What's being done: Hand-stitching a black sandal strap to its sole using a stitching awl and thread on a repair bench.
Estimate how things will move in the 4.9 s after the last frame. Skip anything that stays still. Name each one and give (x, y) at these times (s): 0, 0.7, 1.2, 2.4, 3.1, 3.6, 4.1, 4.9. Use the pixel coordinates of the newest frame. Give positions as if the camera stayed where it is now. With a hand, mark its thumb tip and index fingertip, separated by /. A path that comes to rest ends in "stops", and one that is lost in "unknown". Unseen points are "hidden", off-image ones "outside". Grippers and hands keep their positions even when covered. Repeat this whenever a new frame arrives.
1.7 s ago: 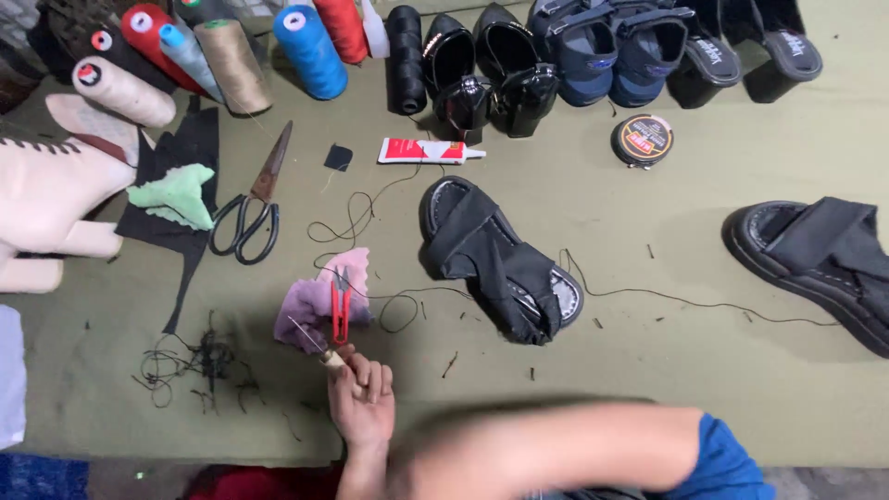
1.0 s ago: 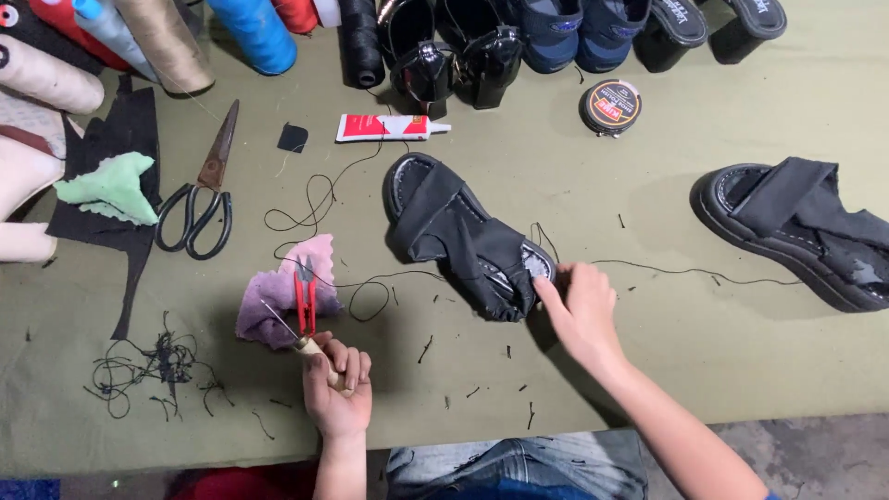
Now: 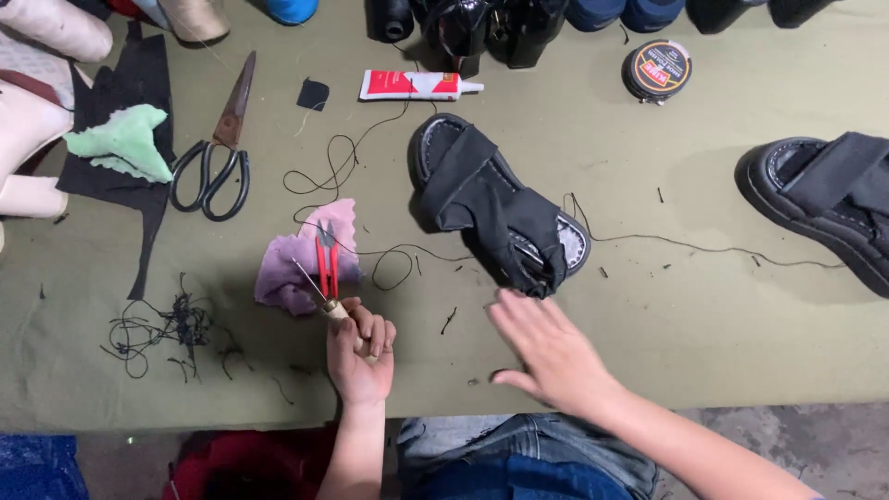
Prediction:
black strap sandal: (497, 206) (497, 206) (497, 206) (484, 209) (456, 248) (477, 226) (472, 228) (469, 239)
wooden-handled stitching awl: (333, 308) (333, 313) (331, 309) (330, 314) (384, 324) (516, 324) (519, 319) (530, 315)
long black stitching thread: (597, 239) (608, 242) (617, 240) stops
left hand: (348, 319)/(357, 307) (349, 324)/(356, 312) (348, 324)/(356, 310) (346, 326)/(354, 312) (399, 340)/(407, 319) (526, 342)/(517, 345) (528, 332)/(518, 342) (526, 321)/(546, 331)
right hand: (489, 383)/(493, 306) (613, 303)/(678, 259) (428, 381)/(466, 299) (547, 259)/(570, 238) (528, 293)/(538, 236) (547, 274)/(566, 236) (543, 280)/(547, 233) (548, 283)/(548, 237)

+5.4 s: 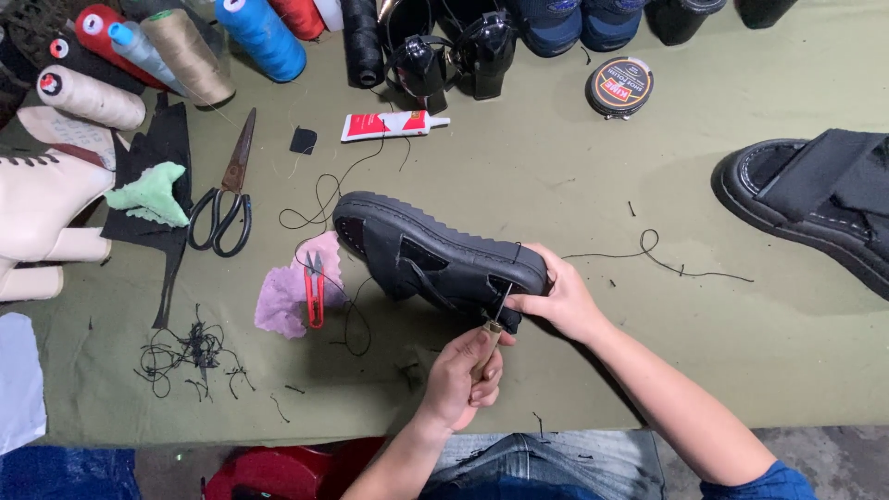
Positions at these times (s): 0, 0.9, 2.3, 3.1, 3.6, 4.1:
black strap sandal: (440, 260) (438, 258) (439, 263) (431, 264) (419, 260) (418, 255)
wooden-handled stitching awl: (493, 328) (496, 321) (501, 318) (482, 322) (459, 327) (459, 326)
long black stitching thread: (594, 256) (594, 256) (594, 256) (594, 256) (602, 265) (571, 237)
left hand: (487, 331)/(511, 344) (493, 328)/(513, 337) (499, 323)/(516, 332) (483, 329)/(489, 344) (473, 341)/(456, 352) (472, 342)/(436, 347)
right hand: (507, 300)/(506, 255) (508, 302)/(506, 257) (512, 306)/(508, 262) (516, 322)/(493, 269) (499, 272)/(476, 250) (621, 199)/(626, 210)

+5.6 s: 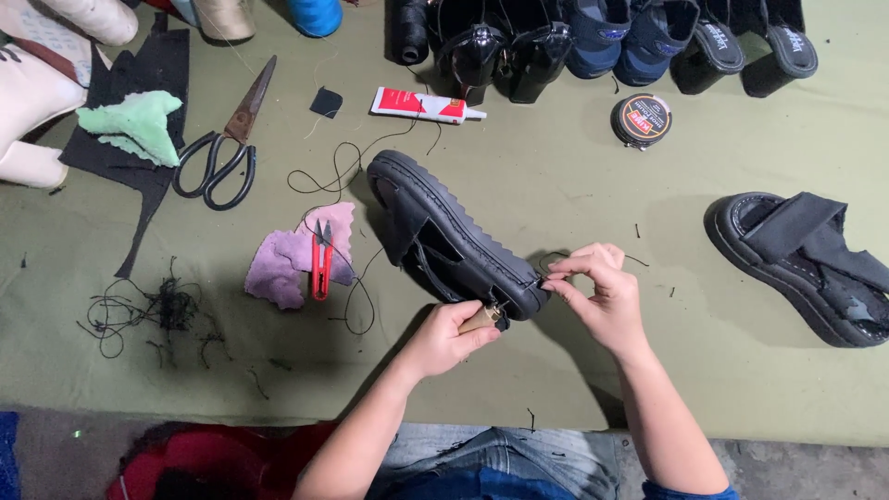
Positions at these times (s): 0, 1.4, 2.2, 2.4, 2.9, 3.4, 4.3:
long black stitching thread: (553, 264) (549, 256) (570, 251) stops
left hand: (496, 331)/(469, 341) (497, 326)/(471, 340) (499, 317)/(486, 333) (499, 322)/(478, 336) (497, 327)/(479, 332) (497, 331)/(479, 347) (487, 327)/(486, 355)
right hand: (546, 282)/(550, 274) (560, 280)/(543, 281) (514, 300)/(544, 275) (517, 303)/(543, 286) stops

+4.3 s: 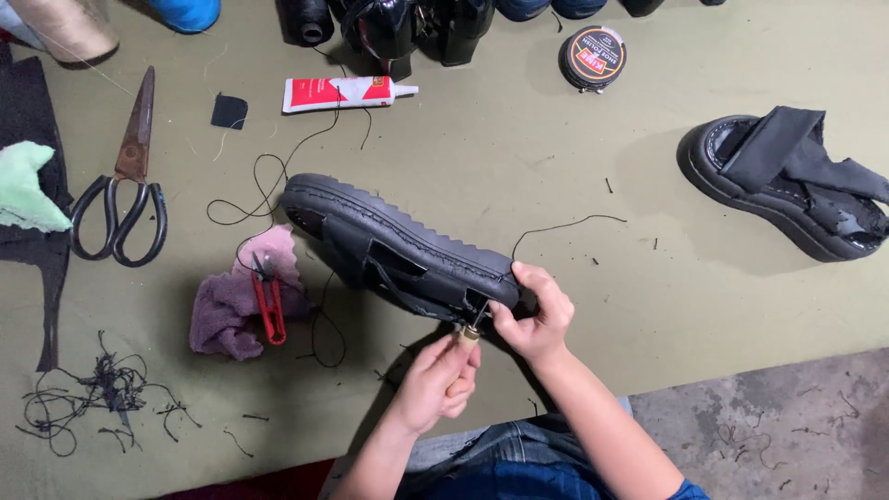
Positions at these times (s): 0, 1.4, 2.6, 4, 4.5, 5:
wooden-handled stitching awl: (469, 335) (464, 348) (464, 367) (284, 455) hidden hidden
long black stitching thread: (539, 231) (557, 234) (567, 242) (411, 341) (417, 370) (438, 480)
left hand: (467, 337)/(472, 365) (473, 364)/(458, 377) (471, 384)/(465, 410) (262, 456)/(241, 480) unknown
right hand: (500, 298)/(521, 274) (504, 287)/(523, 259) (501, 293)/(524, 250) (498, 297)/(518, 253) (495, 301)/(540, 233) (496, 302)/(548, 223)

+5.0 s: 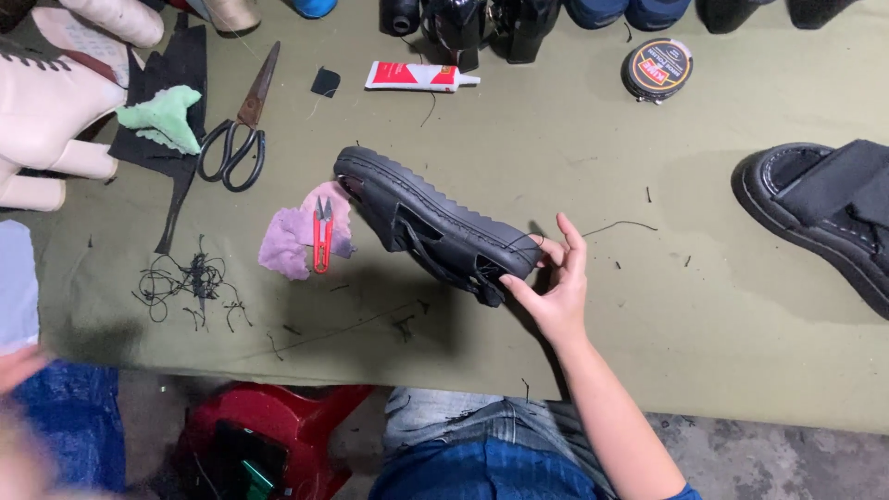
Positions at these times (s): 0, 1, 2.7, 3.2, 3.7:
black strap sandal: (438, 225) (431, 213) (435, 214) (437, 216) (455, 201)
wooden-handled stitching awl: hidden (474, 173) (472, 192) (477, 187) (491, 244)
long black stitching thread: (364, 322) (549, 263) (599, 283) (578, 249) (600, 248)
left hand: (173, 325)/(11, 183) (473, 190)/(470, 162) (455, 206)/(469, 194) (460, 207)/(474, 188) (492, 246)/(491, 239)
right hand: (503, 278)/(567, 217) (651, 288)/(632, 312) (833, 343)/(820, 366) (608, 291)/(655, 214) (505, 269)/(522, 214)

